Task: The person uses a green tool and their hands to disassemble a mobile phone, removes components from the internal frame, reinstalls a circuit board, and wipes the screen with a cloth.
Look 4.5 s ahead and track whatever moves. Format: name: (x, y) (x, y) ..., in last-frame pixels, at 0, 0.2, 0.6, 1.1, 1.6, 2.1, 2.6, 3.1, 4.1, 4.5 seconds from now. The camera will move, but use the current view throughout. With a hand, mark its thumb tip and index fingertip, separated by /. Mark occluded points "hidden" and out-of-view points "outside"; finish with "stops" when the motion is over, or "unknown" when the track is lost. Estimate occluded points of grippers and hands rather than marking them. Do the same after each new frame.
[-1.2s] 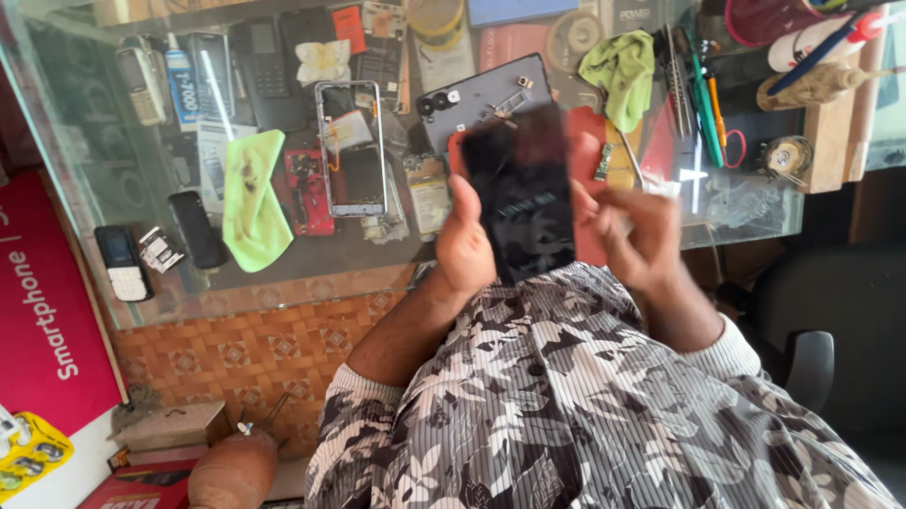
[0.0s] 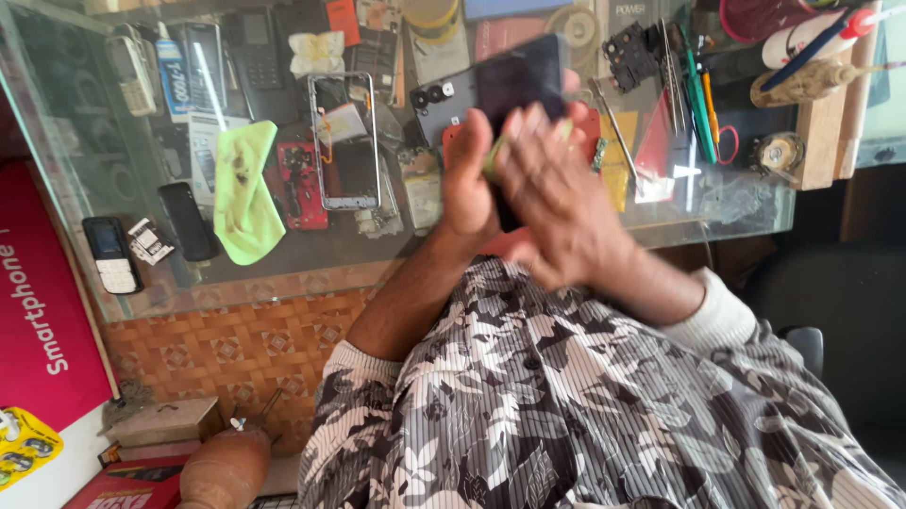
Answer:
black smartphone: (525, 127) (539, 135) (536, 119) (534, 124) (542, 120) (556, 134) (561, 145) (565, 142) (594, 126) (583, 140)
small light green cloth: (527, 147) (546, 110) (566, 100) (578, 150) (597, 186) (625, 182) (597, 205) (638, 132) (642, 127) (677, 107)
left hand: (463, 118)/(535, 78) (488, 119)/(556, 93) (489, 112)/(547, 104) (486, 111)/(544, 111) (497, 73)/(572, 62) (518, 89)/(595, 94) (523, 107)/(591, 107) (543, 92)/(584, 99) (572, 73)/(622, 82) (570, 88)/(600, 94)
right hand: (502, 254)/(506, 149) (509, 229)/(524, 110) (515, 214)/(554, 95) (511, 248)/(529, 152) (528, 245)/(538, 181) (551, 244)/(572, 166) (539, 261)/(553, 179) (546, 188)/(602, 118) (550, 190)/(601, 114) (573, 164)/(640, 94)

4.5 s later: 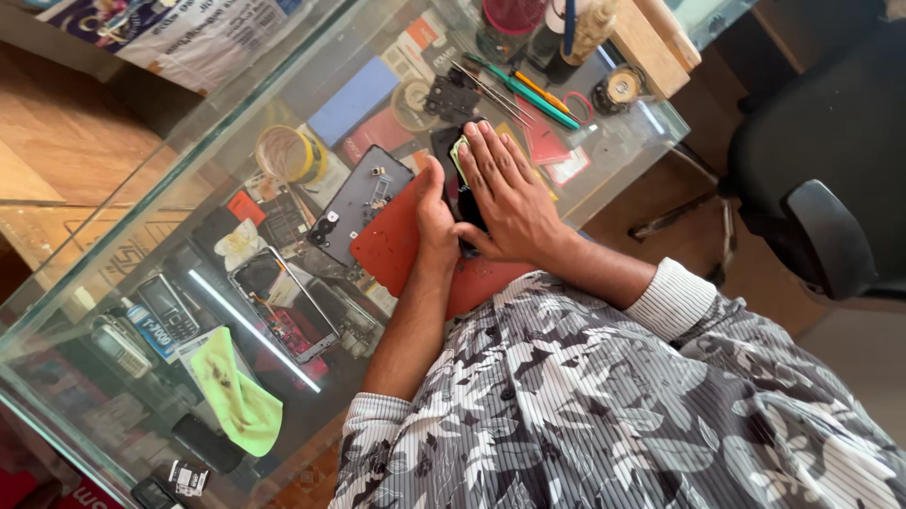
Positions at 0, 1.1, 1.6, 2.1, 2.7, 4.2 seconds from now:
black smartphone: (470, 187) (460, 186) (463, 186) (476, 182) (476, 194) (459, 212)
small light green cloth: (473, 157) (472, 175) (476, 173) (490, 172) (490, 183) (463, 195)
left hand: (428, 161)/(457, 145) (448, 157)/(458, 135) (453, 155)/(464, 135) (462, 159)/(470, 141) (467, 162)/(476, 142) (452, 191)/(462, 170)
right hand: (450, 231)/(463, 147) (692, 125)/(761, 57) (662, 97)/(701, 40) (645, 102)/(667, 53) (635, 114)/(641, 70) (470, 272)/(453, 213)

